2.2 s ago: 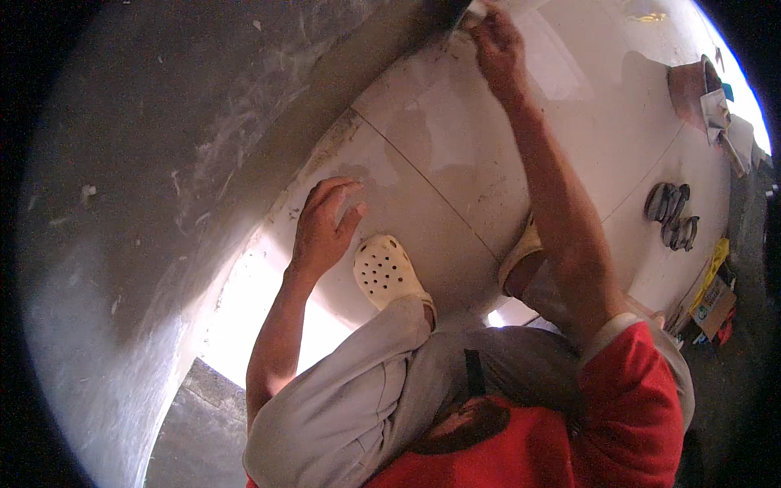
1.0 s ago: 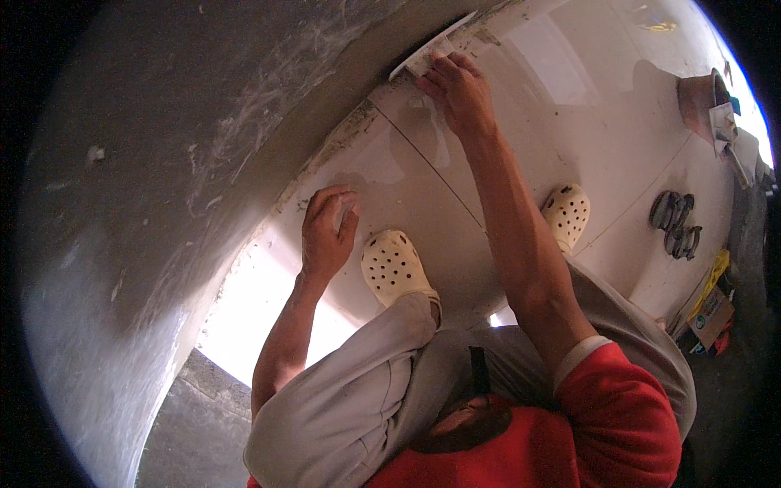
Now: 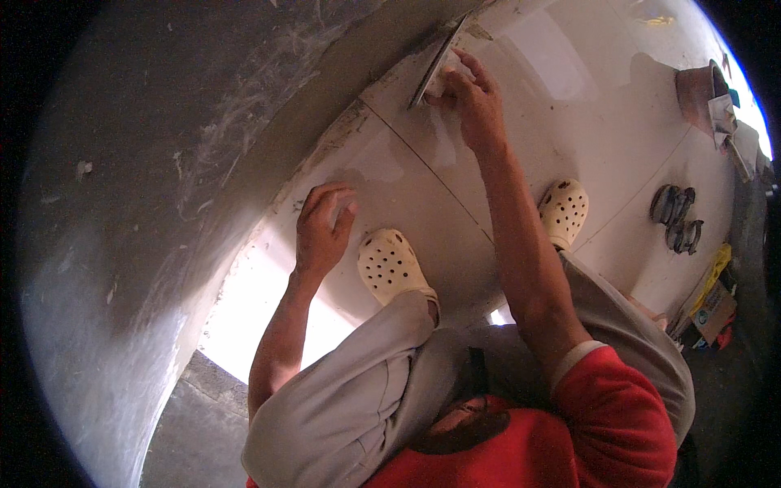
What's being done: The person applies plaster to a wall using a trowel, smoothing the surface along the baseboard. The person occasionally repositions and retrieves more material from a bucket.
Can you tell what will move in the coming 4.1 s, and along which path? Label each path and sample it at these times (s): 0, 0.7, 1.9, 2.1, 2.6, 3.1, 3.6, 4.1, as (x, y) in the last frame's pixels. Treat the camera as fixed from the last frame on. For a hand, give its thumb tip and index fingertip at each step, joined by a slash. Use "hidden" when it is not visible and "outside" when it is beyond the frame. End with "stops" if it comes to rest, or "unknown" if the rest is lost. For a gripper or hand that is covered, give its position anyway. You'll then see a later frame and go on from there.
metal plastering trowel with white handle: (439, 61) (355, 108) (427, 52) (420, 49) (429, 36) (465, 50) (533, 7) (472, 29)
left hand: (351, 205)/(349, 194) (336, 204)/(336, 190) (353, 201)/(352, 193) (351, 202)/(351, 194) (354, 198)/(354, 189) (352, 197)/(351, 189) (388, 179)/(388, 167) (387, 188)/(389, 178)
right hand: (447, 73)/(448, 56) (362, 120)/(367, 100) (430, 62)/(437, 44) (417, 60)/(429, 39) (442, 62)/(453, 31) (466, 68)/(469, 44) (536, 19)/(533, 1) (482, 35)/(477, 18)

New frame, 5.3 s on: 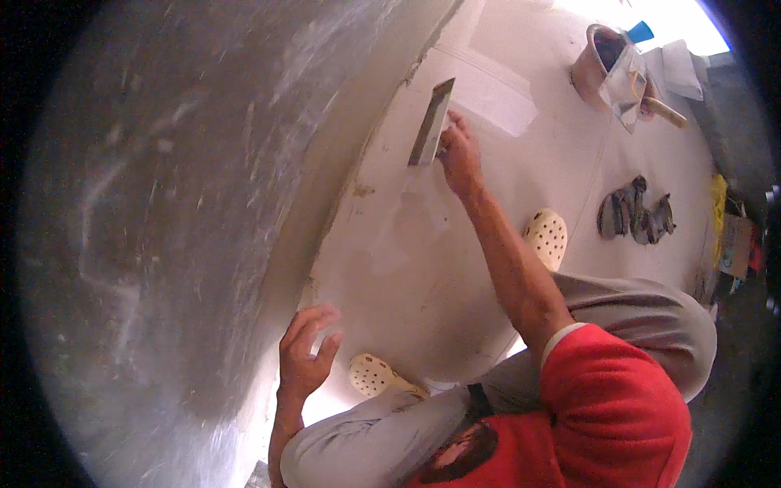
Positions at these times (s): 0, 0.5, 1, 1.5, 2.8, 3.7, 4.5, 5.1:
metal plastering trowel with white handle: (432, 122) (403, 85) (396, 68) (369, 110) (402, 60) (398, 89) (389, 95) (383, 73)
left hand: (336, 334)/(332, 318) (355, 344)/(341, 311) (411, 250)/(403, 225) (412, 232)/(405, 208) (397, 238)/(384, 214) (397, 256)/(385, 235) stops
right hand: (441, 136)/(440, 114) (411, 91)/(407, 76) (404, 74)/(403, 61) (377, 120)/(378, 105) (409, 67)/(405, 55) (408, 93)/(404, 77) (393, 107)/(393, 90) (389, 82)/(389, 67)

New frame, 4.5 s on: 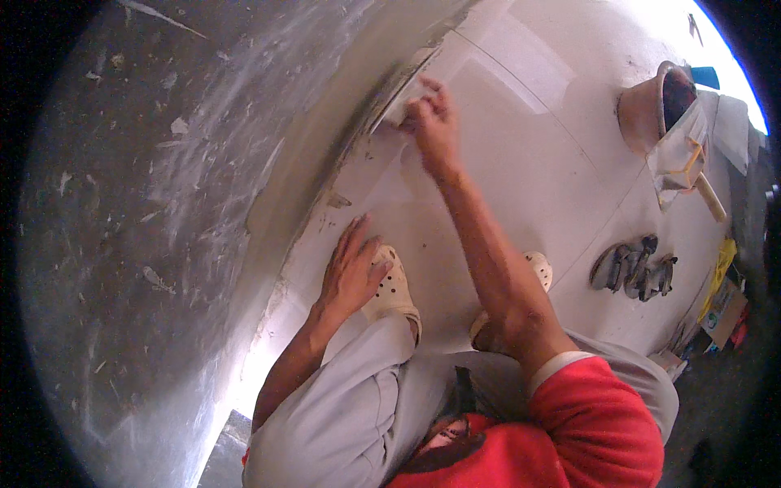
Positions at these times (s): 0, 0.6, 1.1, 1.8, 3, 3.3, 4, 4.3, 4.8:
metal plastering trowel with white handle: (405, 91) (404, 62) (416, 70) (356, 153) (424, 91) (479, 41) (448, 21) (404, 64) (533, 24)
left hand: (384, 266)/(374, 243) (384, 262)/(375, 239) (383, 264)/(373, 242) (383, 265)/(375, 242) (349, 281)/(341, 271) (350, 270)/(344, 259) (350, 268)/(345, 259) (355, 266)/(352, 258) (385, 225)/(382, 215)
right hand: (407, 107)/(412, 84) (409, 75)/(412, 54) (421, 85)/(422, 62) (373, 162)/(369, 138) (433, 105)/(435, 83) (486, 47)/(486, 30) (452, 27)/(453, 12) (411, 76)/(414, 56) (539, 32)/(526, 7)

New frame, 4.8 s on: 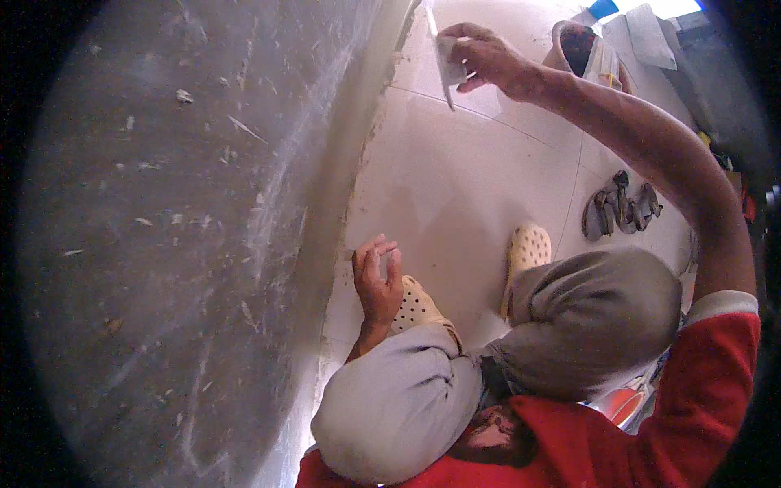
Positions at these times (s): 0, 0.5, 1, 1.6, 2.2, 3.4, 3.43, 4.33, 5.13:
metal plastering trowel with white handle: (442, 57) (426, 32) outside outside outside (386, 53) (383, 61) (411, 37) (409, 84)
left hand: (395, 256)/(390, 249) (397, 263)/(390, 252) (399, 299)/(388, 284) (397, 303)/(388, 289) (393, 306)/(383, 294) (388, 316)/(376, 303) (388, 317)/(376, 304) (382, 317)/(373, 301) (383, 313)/(373, 299)
right hand: (448, 62)/(432, 46) (436, 31)/(431, 21) outside outside outside (407, 59)/(395, 44) (404, 68)/(392, 53) (420, 41)/(409, 29) (423, 97)/(410, 82)

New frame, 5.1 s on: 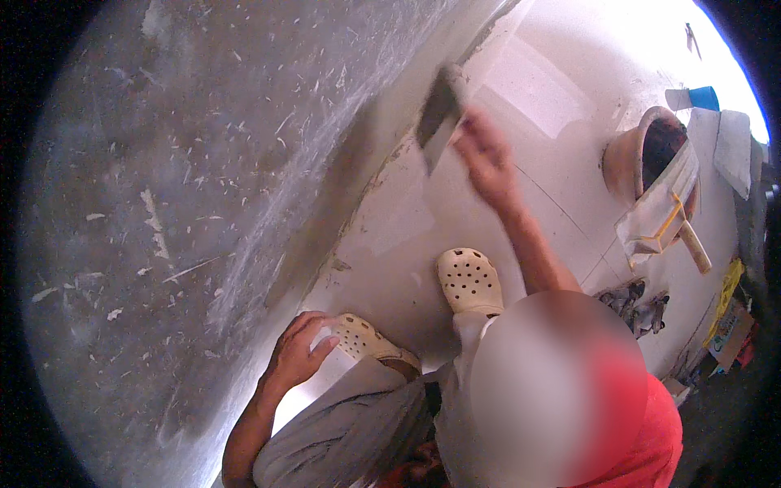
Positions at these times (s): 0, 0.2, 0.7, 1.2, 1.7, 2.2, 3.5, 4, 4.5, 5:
metal plastering trowel with white handle: (441, 117) (481, 96) (447, 92) (434, 84) (476, 88) (439, 90) (428, 124) (410, 124) (444, 109) (764, 233)
left hand: (336, 342)/(333, 324) (340, 345)/(339, 327) (342, 342)/(339, 324) (341, 339)/(337, 320) (400, 250)/(396, 225) (410, 259)/(407, 223) (407, 263)/(406, 224) (407, 263)/(406, 224) (408, 259)/(406, 224) (515, 205)/(511, 183)
right hand: (450, 141)/(443, 114) (484, 99)/(479, 85) (453, 94)/(446, 89) (442, 81)/(435, 78) (483, 88)/(481, 77) (449, 87)/(443, 81) (435, 129)/(432, 117) (414, 125)/(414, 115) (457, 121)/(453, 93) (759, 286)/(767, 244)

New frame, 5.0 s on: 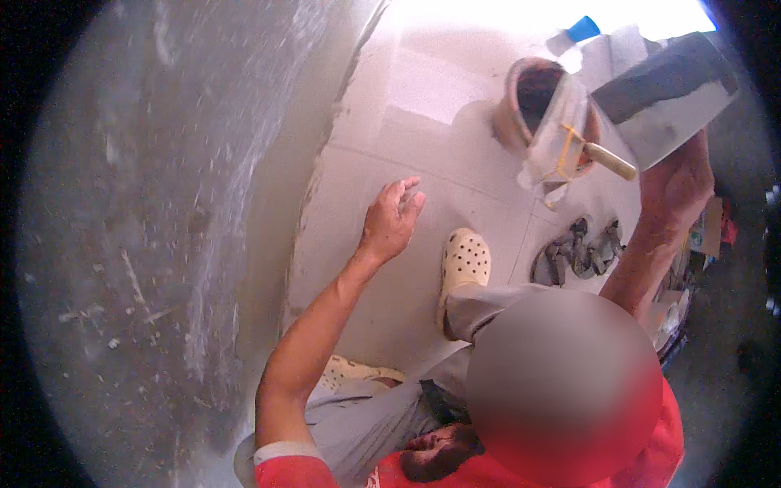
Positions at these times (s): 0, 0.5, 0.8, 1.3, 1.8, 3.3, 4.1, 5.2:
metal plastering trowel with white handle: (665, 100) (692, 157) (662, 137) (665, 182) (604, 158) hidden (414, 10) (365, 26)
orange plaster bucket with tools: (545, 112) (536, 120) (541, 126) (537, 119) (542, 106) (624, 168) hidden hidden
left hand: (420, 197)/(413, 180) (491, 120)/(497, 125) (510, 119)/(510, 118) (516, 113)/(512, 119) (502, 33)/(515, 55) (561, 62)/(543, 67) (442, 71)/(437, 89) (351, 174)/(341, 181)
right hand: (685, 149)/(674, 108) (695, 181)/(692, 160) (671, 169)/(668, 152) (666, 181)/(662, 169) (610, 160)/(596, 142) (669, 193)/(674, 189) (425, 6)/(419, 6) (369, 25)/(369, 26)

